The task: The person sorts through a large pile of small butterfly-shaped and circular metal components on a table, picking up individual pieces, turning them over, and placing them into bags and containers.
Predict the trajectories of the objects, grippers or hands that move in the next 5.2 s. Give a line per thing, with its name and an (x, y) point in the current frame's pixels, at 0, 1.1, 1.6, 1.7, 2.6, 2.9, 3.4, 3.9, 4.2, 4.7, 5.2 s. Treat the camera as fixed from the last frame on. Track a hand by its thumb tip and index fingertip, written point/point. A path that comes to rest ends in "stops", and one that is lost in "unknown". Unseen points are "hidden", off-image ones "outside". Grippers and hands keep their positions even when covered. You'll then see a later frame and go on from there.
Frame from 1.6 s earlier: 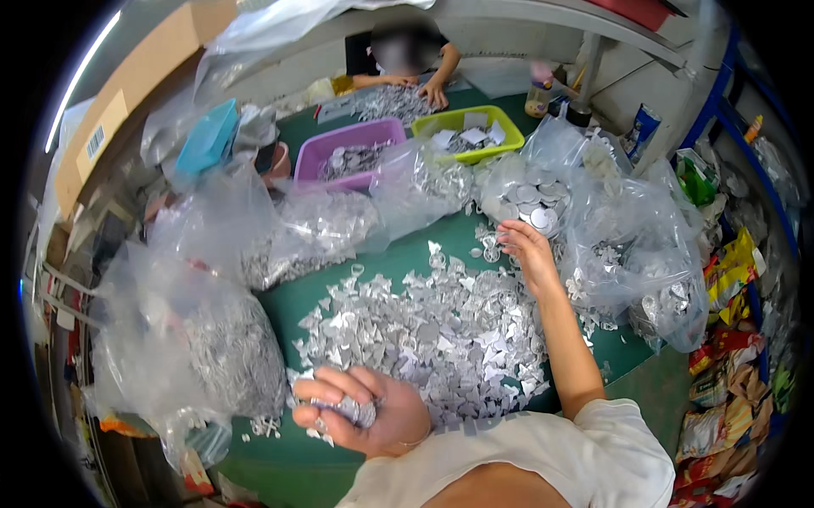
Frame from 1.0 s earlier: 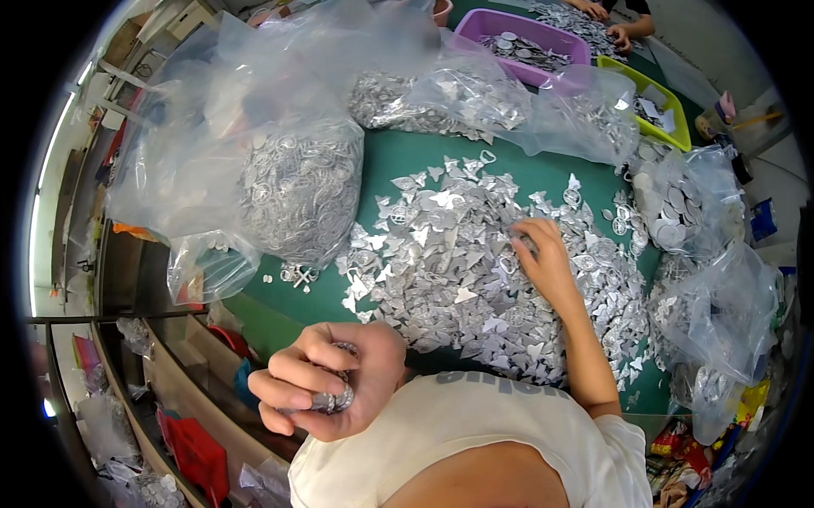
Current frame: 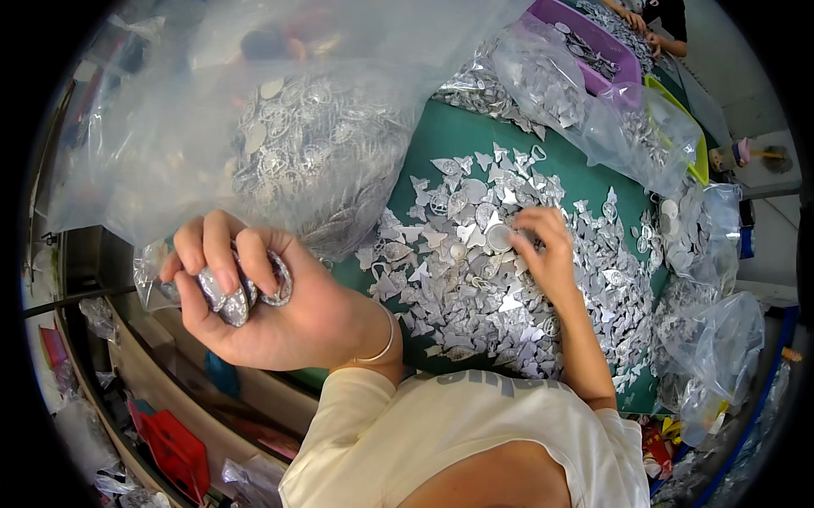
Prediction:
handful of round silver metal pieces: (239, 290) (245, 288) (241, 287) (242, 289) (593, 253) (529, 272) (463, 227) (491, 255) (477, 246) (462, 232) (452, 227)
left hand: (178, 287)/(173, 281) (183, 276)/(174, 266) (179, 279)/(173, 269) (182, 280)/(173, 270) (601, 222)/(608, 233) (543, 237)/(554, 241) (463, 192)/(472, 185) (503, 209)/(525, 219) (486, 217)/(495, 207) (461, 200)/(467, 189) (450, 195)/(454, 183)
right hand: (507, 243)/(517, 233) (496, 200)/(495, 187) (508, 214)/(515, 201) (498, 215)/(507, 202) (619, 252)/(624, 235) (570, 222)/(569, 218) (508, 181)/(518, 179) (514, 238)/(517, 232) (567, 246)/(576, 234) (498, 322)/(504, 305) (570, 276)/(581, 269)

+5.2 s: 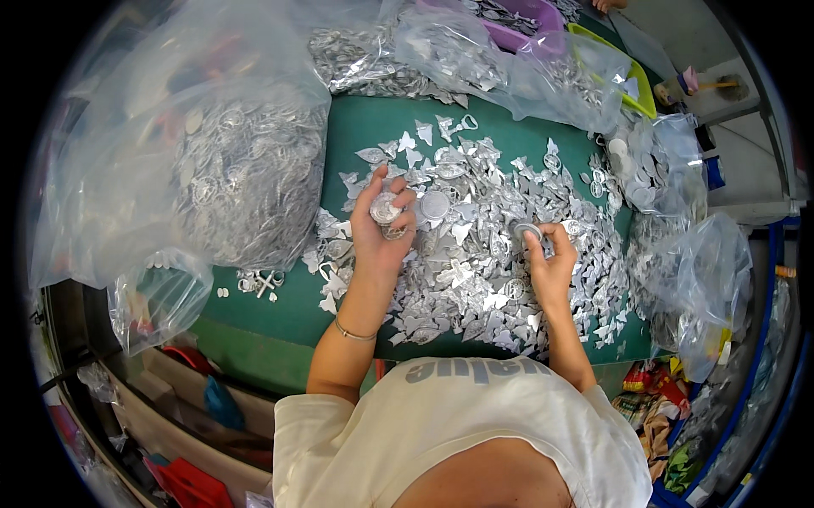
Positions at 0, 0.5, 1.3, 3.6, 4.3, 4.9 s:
flat silver metal disc: (435, 204) (435, 204) (406, 216) hidden hidden hidden
flat silver metal disc: (527, 234) (448, 211) hidden hidden hidden hidden
left hand: (377, 181)/(380, 169) (360, 176)/(366, 164) unknown
right hand: (522, 235)/(532, 226) (444, 211)/(456, 198) (414, 217)/(418, 201) (601, 270)/(609, 259) (608, 285)/(610, 275) (598, 256)/(599, 247)

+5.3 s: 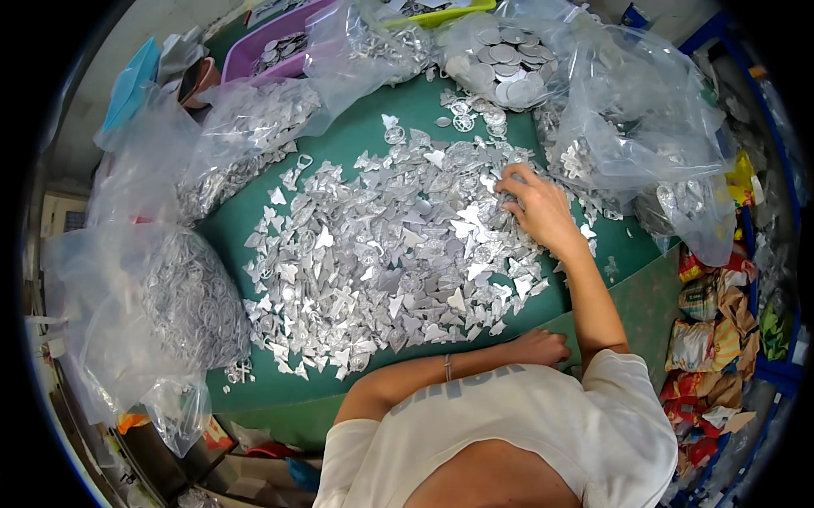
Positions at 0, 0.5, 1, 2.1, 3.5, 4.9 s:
handful of round silver metal pieces: hidden hidden hidden hidden (447, 259) (400, 243)
left hand: (552, 364)/(557, 361) (550, 364)/(555, 360) (551, 365)/(554, 358) (543, 368)/(547, 361) (465, 252)/(474, 244) (414, 226)/(417, 218)
right hand: (510, 205)/(506, 191) (678, 159)/(688, 150) (523, 240)/(515, 230) (481, 262)/(487, 220) (484, 181)/(489, 164) (483, 182)/(495, 184)

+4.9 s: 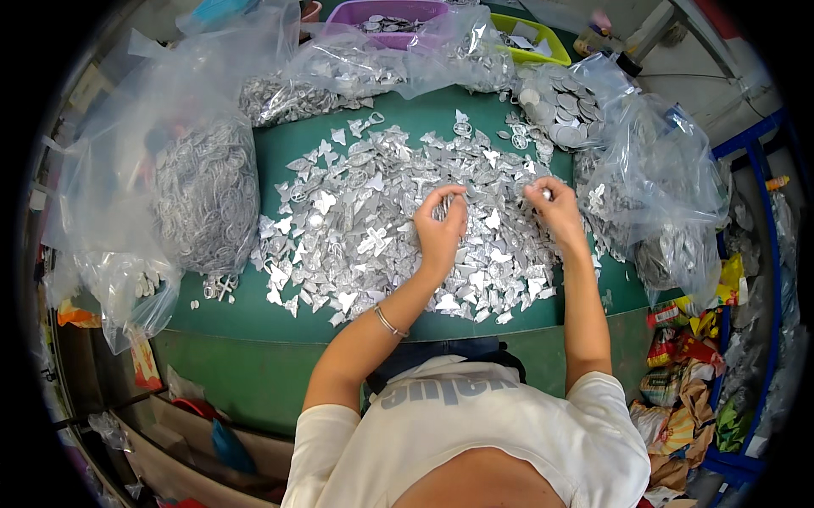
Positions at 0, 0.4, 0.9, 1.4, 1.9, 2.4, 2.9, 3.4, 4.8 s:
handful of round silver metal pieces: (444, 210) (443, 211) (454, 215) (465, 221) (470, 212) (465, 204) (478, 203) (489, 203) (460, 212)
left hand: (463, 199)/(466, 194) (457, 195)/(460, 188) (444, 181)/(469, 181) (451, 182)/(486, 187) (446, 180)/(478, 177) (452, 184)/(466, 169) (478, 202)/(479, 171) (490, 195)/(496, 172) (457, 194)/(468, 176)
right hand: (526, 189)/(533, 195) (553, 210)/(564, 216) (541, 214)/(551, 213) (513, 184)/(506, 193) (500, 220)/(501, 207) (514, 195)/(514, 190) (487, 200)/(495, 175) (512, 160)/(524, 178) (509, 271)/(500, 253)

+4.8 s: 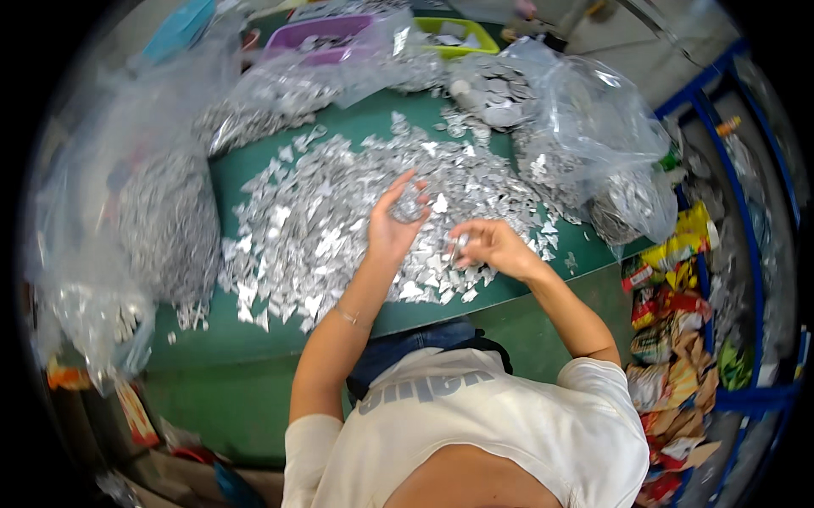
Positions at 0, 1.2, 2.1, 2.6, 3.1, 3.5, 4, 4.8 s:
handful of round silver metal pieces: (408, 204) (408, 213) (369, 225) (187, 343) hidden hidden hidden hidden
left hand: (402, 187)/(411, 170) (407, 195)/(412, 180) (362, 213)/(352, 184) (172, 340)/(163, 336) (106, 323)/(103, 318) (285, 253)/(283, 230) (410, 263)/(416, 228) (372, 259)/(353, 214)
right hand: (464, 249)/(452, 235) (382, 53)/(384, 49) (455, 225)/(456, 195) (452, 222)/(452, 193) (455, 225)/(454, 196) (467, 250)/(470, 205) (463, 261)/(464, 208) (433, 276)/(417, 246)

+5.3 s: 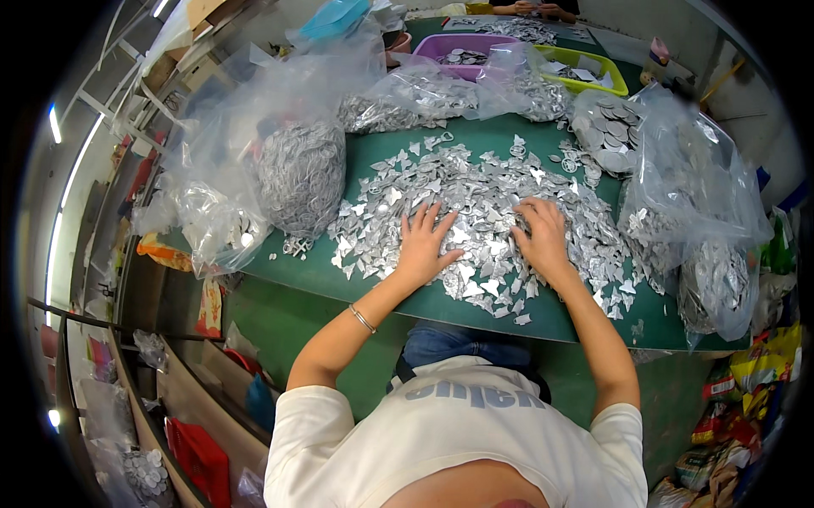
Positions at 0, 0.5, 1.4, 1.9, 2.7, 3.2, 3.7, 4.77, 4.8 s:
left hand: (460, 254)/(455, 213) (472, 223)/(484, 225) (490, 217)/(505, 237) (479, 219)/(492, 237) (502, 246)/(512, 261) (496, 256)/(508, 267) (499, 259)/(511, 269) (235, 246)/(243, 245) (225, 244)/(232, 243)
right hand: (512, 232)/(516, 213) (491, 220)/(493, 217) (467, 179)/(471, 173) (635, 186)/(634, 192) (666, 194)/(671, 179) (545, 239)/(543, 221) (525, 211)/(529, 200) (466, 258)/(462, 254) (469, 260)/(464, 256)

